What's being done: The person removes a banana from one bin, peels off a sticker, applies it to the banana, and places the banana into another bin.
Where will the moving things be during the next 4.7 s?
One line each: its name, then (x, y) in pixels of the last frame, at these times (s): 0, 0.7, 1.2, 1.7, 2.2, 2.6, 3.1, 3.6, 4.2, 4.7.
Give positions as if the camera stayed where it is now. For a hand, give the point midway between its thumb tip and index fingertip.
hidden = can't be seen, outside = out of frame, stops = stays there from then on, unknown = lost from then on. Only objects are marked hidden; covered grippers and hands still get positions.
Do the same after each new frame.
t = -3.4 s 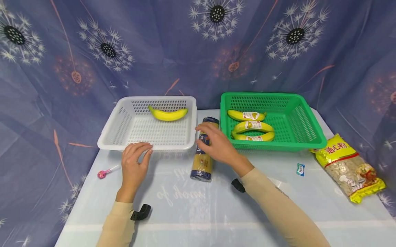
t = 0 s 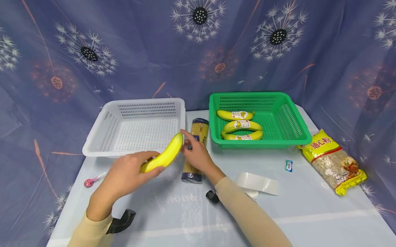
yellow banana: (163, 158) (180, 201) (181, 204) stops
white sticker backing strip: (257, 183) (257, 183) (257, 183) (251, 187) (237, 183) (234, 192) (219, 192) (214, 198) (229, 186) (246, 181)
banana label sticker: hidden hidden hidden hidden hidden (220, 178) (207, 182) (204, 194) (188, 187) (187, 187)
left hand: (161, 166) (177, 209) (179, 211) (181, 208) (183, 209) (185, 209) (201, 195) (199, 198) (179, 191) (178, 193)
right hand: (178, 137) (179, 137) (181, 140) (233, 174) (230, 181) (227, 185) (212, 190) (209, 196) (227, 182) unknown

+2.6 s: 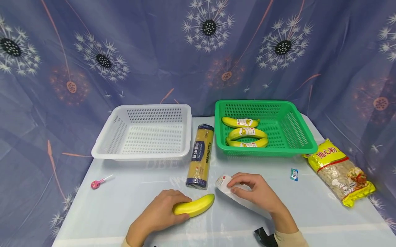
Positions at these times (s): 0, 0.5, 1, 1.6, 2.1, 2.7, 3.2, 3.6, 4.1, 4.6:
white sticker backing strip: (239, 196) (225, 196) (220, 201) (234, 191) (251, 186) (271, 181) stops
banana label sticker: (225, 183) (212, 186) (209, 197) (193, 190) (192, 190) (194, 199) (193, 197) (192, 201) stops
left hand: (190, 212) (207, 198) (204, 201) (185, 193) (184, 195) (183, 198) (185, 196) (184, 200) stops
right hand: (232, 190) (217, 193) (214, 199) (232, 187) unknown

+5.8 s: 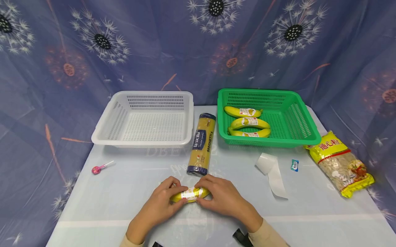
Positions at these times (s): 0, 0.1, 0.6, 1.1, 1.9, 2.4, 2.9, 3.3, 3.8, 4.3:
yellow banana: (189, 196) (188, 195) (188, 195) (188, 195) (195, 192) (200, 186) (231, 163) (268, 124) (287, 115) (287, 118)
banana label sticker: (191, 194) (190, 194) (190, 194) (190, 194) (199, 190) (206, 185) (236, 163) (274, 127) (288, 114) (286, 116)
left hand: (187, 198) (187, 198) (186, 198) (186, 200) (189, 196) (178, 158) (176, 151) (176, 149) (172, 147) (173, 147)
right hand: (196, 196) (195, 197) (197, 195) (196, 196) (206, 193) (214, 189) (243, 169) (280, 134) (292, 120) (291, 121)

